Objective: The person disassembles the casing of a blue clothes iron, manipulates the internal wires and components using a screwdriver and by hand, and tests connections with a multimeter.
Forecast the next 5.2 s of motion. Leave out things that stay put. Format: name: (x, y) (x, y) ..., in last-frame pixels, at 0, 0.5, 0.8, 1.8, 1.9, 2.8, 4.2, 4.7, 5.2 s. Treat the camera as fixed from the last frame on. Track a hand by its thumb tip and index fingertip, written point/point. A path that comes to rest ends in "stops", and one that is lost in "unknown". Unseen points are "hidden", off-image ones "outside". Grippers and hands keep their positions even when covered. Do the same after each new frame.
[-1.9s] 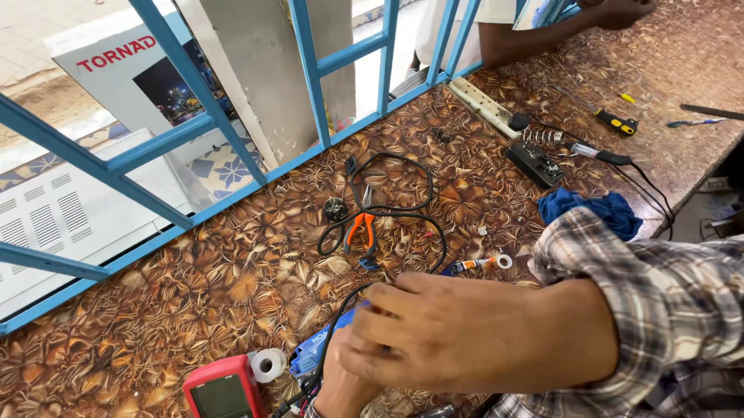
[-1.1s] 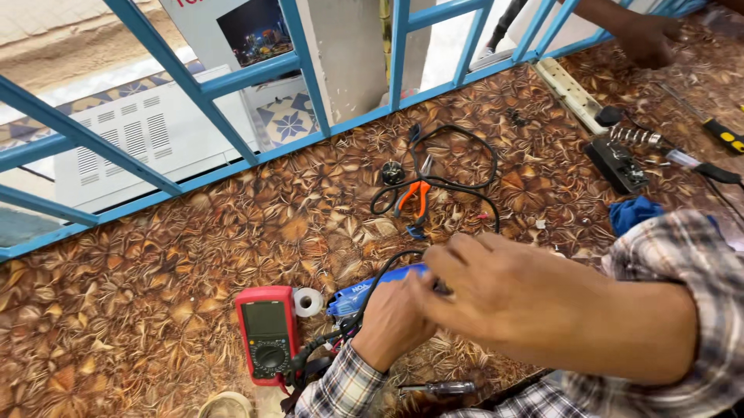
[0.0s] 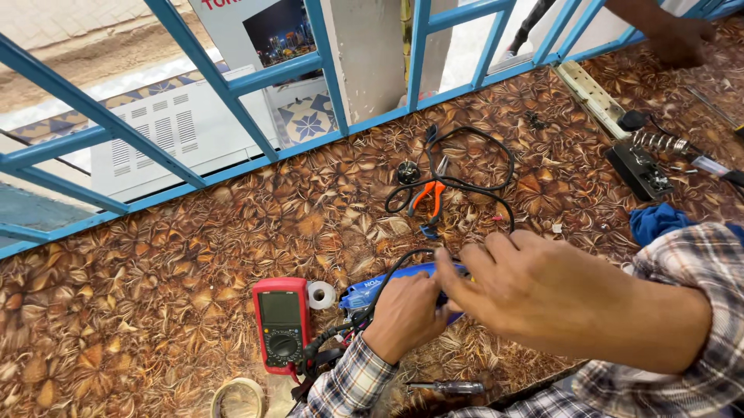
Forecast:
blue clothes iron: (405, 286) (402, 287) (401, 290) (398, 300) (399, 300) (403, 294) (414, 284) (418, 285) (420, 287)
long screwdriver with yellow and black handle: (467, 279) (465, 291) (457, 291) (472, 282) (480, 269) (465, 272) hidden hidden (642, 345)
left hand: (449, 301)/(441, 291) (444, 303)/(445, 277) (443, 300)/(447, 276) (448, 308)/(447, 276) (449, 310)/(440, 283) (453, 307)/(444, 280) (453, 315)/(438, 287) (459, 306)/(441, 270) (458, 302)/(439, 268)
right hand: (475, 297)/(430, 267) (506, 308)/(419, 296) (501, 305)/(417, 295) (484, 313)/(432, 288) (464, 310)/(444, 262) (442, 315)/(453, 271) unknown

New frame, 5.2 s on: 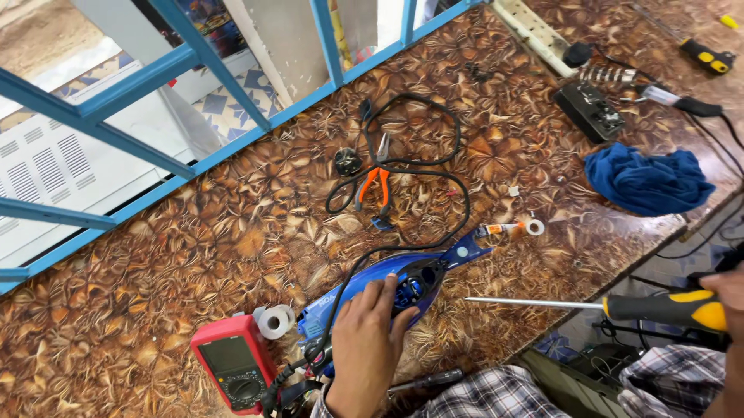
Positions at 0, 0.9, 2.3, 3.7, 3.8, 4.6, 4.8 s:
blue clothes iron: (374, 302) (383, 304) (362, 302) (362, 307) (361, 308) (356, 316) (351, 316)
long screwdriver with yellow and black handle: (610, 307) (558, 285) (406, 325) (365, 352) (361, 374) (365, 367) (354, 374)
left hand: (417, 310)/(392, 275) (398, 318)/(363, 311) (409, 318)/(381, 291) (413, 320)/(383, 297) (411, 322)/(384, 300) (406, 321)/(377, 309) (404, 322)/(376, 309)
right hand: (733, 285)/(704, 285) (600, 286)/(589, 281) (549, 322)/(560, 279) (416, 353)/(401, 324) (426, 359)/(373, 331) (439, 335)/(386, 310) (422, 346)/(374, 317)

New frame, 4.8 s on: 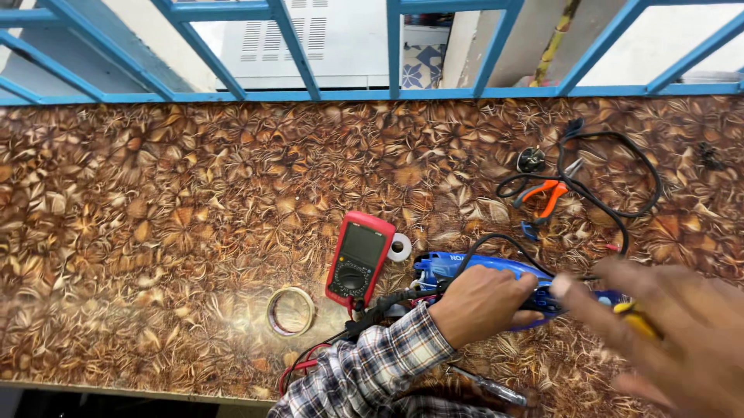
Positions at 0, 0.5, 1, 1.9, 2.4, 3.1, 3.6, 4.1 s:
blue clothes iron: (491, 286) (495, 286) (513, 300) (495, 303) (500, 308) (501, 303) stops
long screwdriver with yellow and black handle: (625, 311) (636, 285) outside (589, 379) (558, 357) stops
left hand: (544, 321)/(518, 294) (544, 316)/(522, 290) (520, 327)/(513, 279) (410, 285)/(407, 279) (420, 292)/(417, 284) (421, 293)/(417, 286) (424, 294)/(422, 284) (409, 299)/(404, 279)
right hand: (600, 345)/(574, 291) (626, 312)/(594, 273) outside (641, 385)/(624, 370) (627, 336)/(635, 321) (578, 332)/(584, 302) (570, 330)/(582, 303) (578, 343)/(582, 319)

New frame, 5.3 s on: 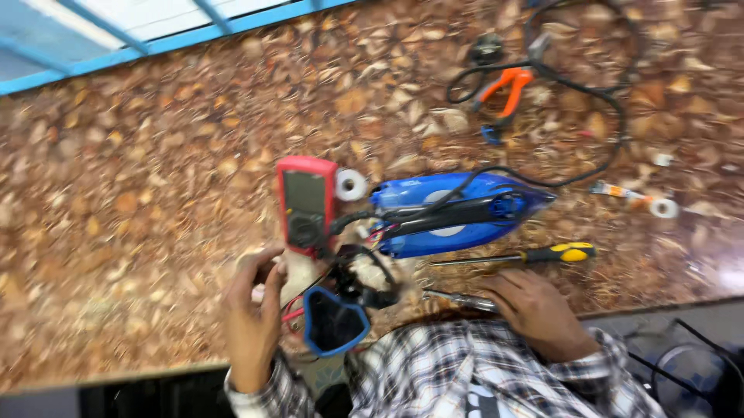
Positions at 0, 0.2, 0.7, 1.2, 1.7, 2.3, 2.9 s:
small blue and black plastic knob: (492, 135) (492, 135) (492, 135) (492, 135) (506, 123) (568, 188) (536, 201)
left hand: (279, 267)/(282, 253) (309, 266)/(309, 253) (332, 254)/(325, 239) (333, 252)/(326, 239) (327, 253)/(321, 239) (327, 251)/(321, 234) (321, 251)/(312, 230)
right hand: (487, 297)/(482, 287) (487, 295)/(480, 284) (493, 279)/(490, 269) (518, 150)/(518, 131) (503, 137)/(503, 120) (572, 209)/(555, 171) (546, 211)/(538, 189)

